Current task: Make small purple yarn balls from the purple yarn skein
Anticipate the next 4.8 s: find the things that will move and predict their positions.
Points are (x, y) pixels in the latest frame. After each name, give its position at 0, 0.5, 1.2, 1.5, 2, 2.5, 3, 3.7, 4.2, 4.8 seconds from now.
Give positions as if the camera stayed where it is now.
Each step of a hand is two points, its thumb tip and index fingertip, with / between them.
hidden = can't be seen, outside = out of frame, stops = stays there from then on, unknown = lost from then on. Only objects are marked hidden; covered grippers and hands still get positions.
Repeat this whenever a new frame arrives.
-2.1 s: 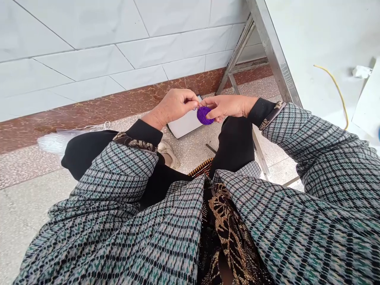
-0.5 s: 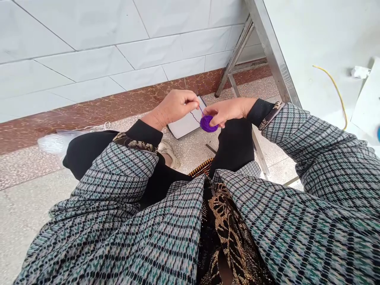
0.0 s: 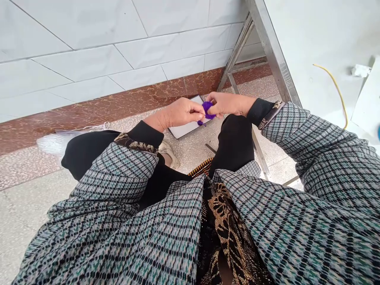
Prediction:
large purple yarn ball: (208, 110) (206, 88) (206, 98) (202, 111) (206, 114) (206, 93) (202, 105) (203, 113) (208, 112) (206, 94)
tiny purple yarn ball: (200, 123) hidden hidden hidden (193, 126) (186, 130) (185, 131) (183, 131) (177, 135) (176, 135)
left hand: (202, 117)/(201, 122) (203, 122)/(202, 128) (203, 124)/(202, 129) (193, 105)/(194, 111) (197, 109)/(198, 115) (202, 120)/(201, 125) (195, 104)/(196, 110) (193, 104)/(195, 108) (200, 113)/(201, 117) (202, 115)/(203, 120)
right hand: (204, 118)/(205, 106) (202, 93)/(207, 86) (201, 105)/(206, 94) (201, 117)/(200, 105) (204, 120)/(201, 107) (202, 97)/(206, 88) (200, 108)/(199, 100) (202, 118)/(198, 109) (205, 119)/(206, 113) (202, 99)/(204, 95)

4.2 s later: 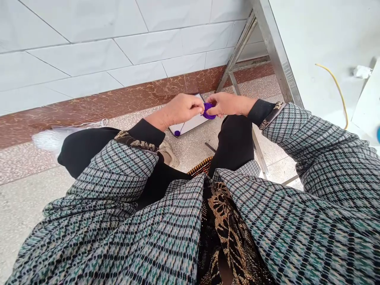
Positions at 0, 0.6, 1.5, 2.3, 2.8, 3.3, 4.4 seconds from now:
large purple yarn ball: (209, 111) (207, 92) (205, 101) (204, 106) (207, 101) (211, 118) (208, 114)
tiny purple yarn ball: (177, 133) (176, 133) hidden hidden (165, 115) hidden (191, 122)
left hand: (200, 111)/(202, 116) (203, 113)/(204, 118) (204, 122)/(202, 127) (202, 125)/(200, 130) (202, 113)/(202, 118) (199, 106)/(201, 112) (197, 103)/(197, 109)
right hand: (205, 118)/(207, 111) (202, 97)/(205, 94) (201, 111)/(202, 99) (203, 115)/(204, 105) (207, 110)/(205, 100) (210, 123)/(205, 115) (204, 118)/(206, 111)

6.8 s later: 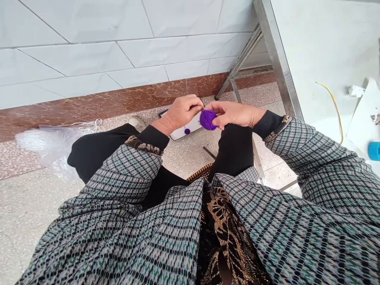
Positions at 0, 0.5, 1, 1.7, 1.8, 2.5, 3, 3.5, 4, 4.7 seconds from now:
large purple yarn ball: (208, 120) (211, 126) (212, 120) (210, 130) (207, 121) (210, 124) (212, 109) (209, 114) (211, 121) (211, 124)
tiny purple yarn ball: (187, 131) (188, 130) (177, 136) hidden hidden hidden (179, 120) (195, 126) (189, 127) (175, 133)
left hand: (200, 107)/(201, 112) (203, 116)/(202, 122) (204, 122)/(203, 128) (201, 115)/(200, 120) (198, 111)/(197, 117) (199, 110)/(200, 116) (210, 128)/(208, 133) (202, 115)/(201, 119) (198, 108)/(200, 113) (201, 112)/(201, 118)
right hand: (209, 125)/(208, 114) (213, 131)/(210, 119) (211, 125)/(211, 113) (214, 133)/(209, 123) (211, 128)/(207, 116) (212, 131)/(206, 122) (207, 114)/(210, 103) (207, 119)/(205, 109) (205, 123)/(206, 116) (207, 125)/(207, 115)

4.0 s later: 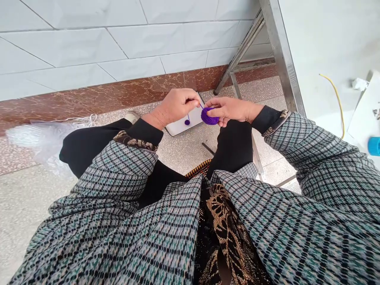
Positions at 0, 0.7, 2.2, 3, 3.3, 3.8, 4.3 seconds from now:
large purple yarn ball: (210, 116) (209, 119) (210, 116) (208, 90) (212, 96) (207, 102) (208, 117)
tiny purple yarn ball: (187, 122) (172, 128) (181, 129) (197, 119) hidden hidden hidden
left hand: (196, 103)/(198, 108) (199, 107)/(199, 113) (194, 101)/(195, 106) (201, 110)/(199, 116) (206, 124)/(202, 130) (198, 107)/(198, 112) (197, 104)/(199, 109)
right hand: (203, 118)/(204, 110) (205, 120)/(206, 110) (206, 117)/(202, 107) (205, 92)/(206, 85) (206, 98)/(211, 92) (204, 103)/(203, 98) (202, 119)/(204, 110)

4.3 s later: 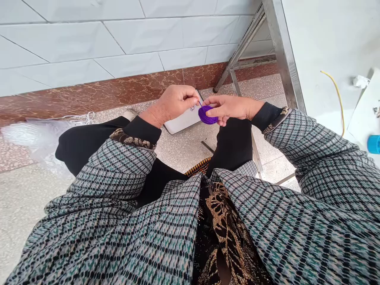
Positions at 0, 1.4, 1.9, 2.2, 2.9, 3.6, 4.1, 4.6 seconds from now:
large purple yarn ball: (208, 115) (212, 106) (210, 88) (207, 119) (210, 85) (203, 81) (197, 104) (203, 126)
left hand: (197, 102)/(198, 107) (203, 112)/(204, 118) (206, 123)/(204, 127) (195, 102)/(195, 107) (198, 125)/(196, 130) (197, 121)/(196, 127) (190, 117)/(190, 122) (191, 116)/(191, 121)
right hand: (202, 117)/(204, 108) (207, 113)/(210, 99) (208, 91)/(215, 82) (208, 124)/(204, 110) (202, 88)/(213, 81) (197, 88)/(203, 78) (194, 113)/(196, 96) (205, 135)/(202, 119)

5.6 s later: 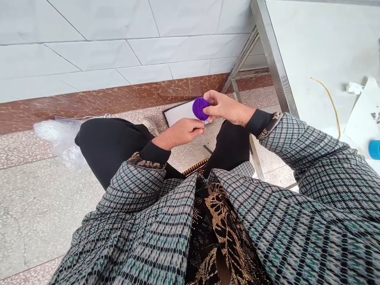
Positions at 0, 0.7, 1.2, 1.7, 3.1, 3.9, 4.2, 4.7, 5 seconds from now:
large purple yarn ball: (201, 108) (202, 104) (200, 120) (208, 131) (210, 123) (207, 134) (204, 92) (200, 110) (204, 103)
tiny purple yarn ball: hidden (205, 122) hidden hidden hidden (196, 120) (192, 114) hidden hidden
left hand: (204, 131)/(200, 138) (199, 124)/(197, 130) (185, 112)/(188, 117) (194, 119)/(195, 124) (201, 129)/(199, 135) (192, 119)/(193, 124) (198, 125)/(197, 130) (192, 119)/(192, 124) (204, 137)/(202, 141)
right hand: (202, 115)/(204, 101) (199, 112)/(200, 97) (198, 125)/(195, 112) (208, 137)/(203, 129) (208, 131)/(206, 119) (210, 137)/(202, 127) (200, 95)/(204, 88) (196, 117)/(197, 105) (201, 108)/(205, 96)

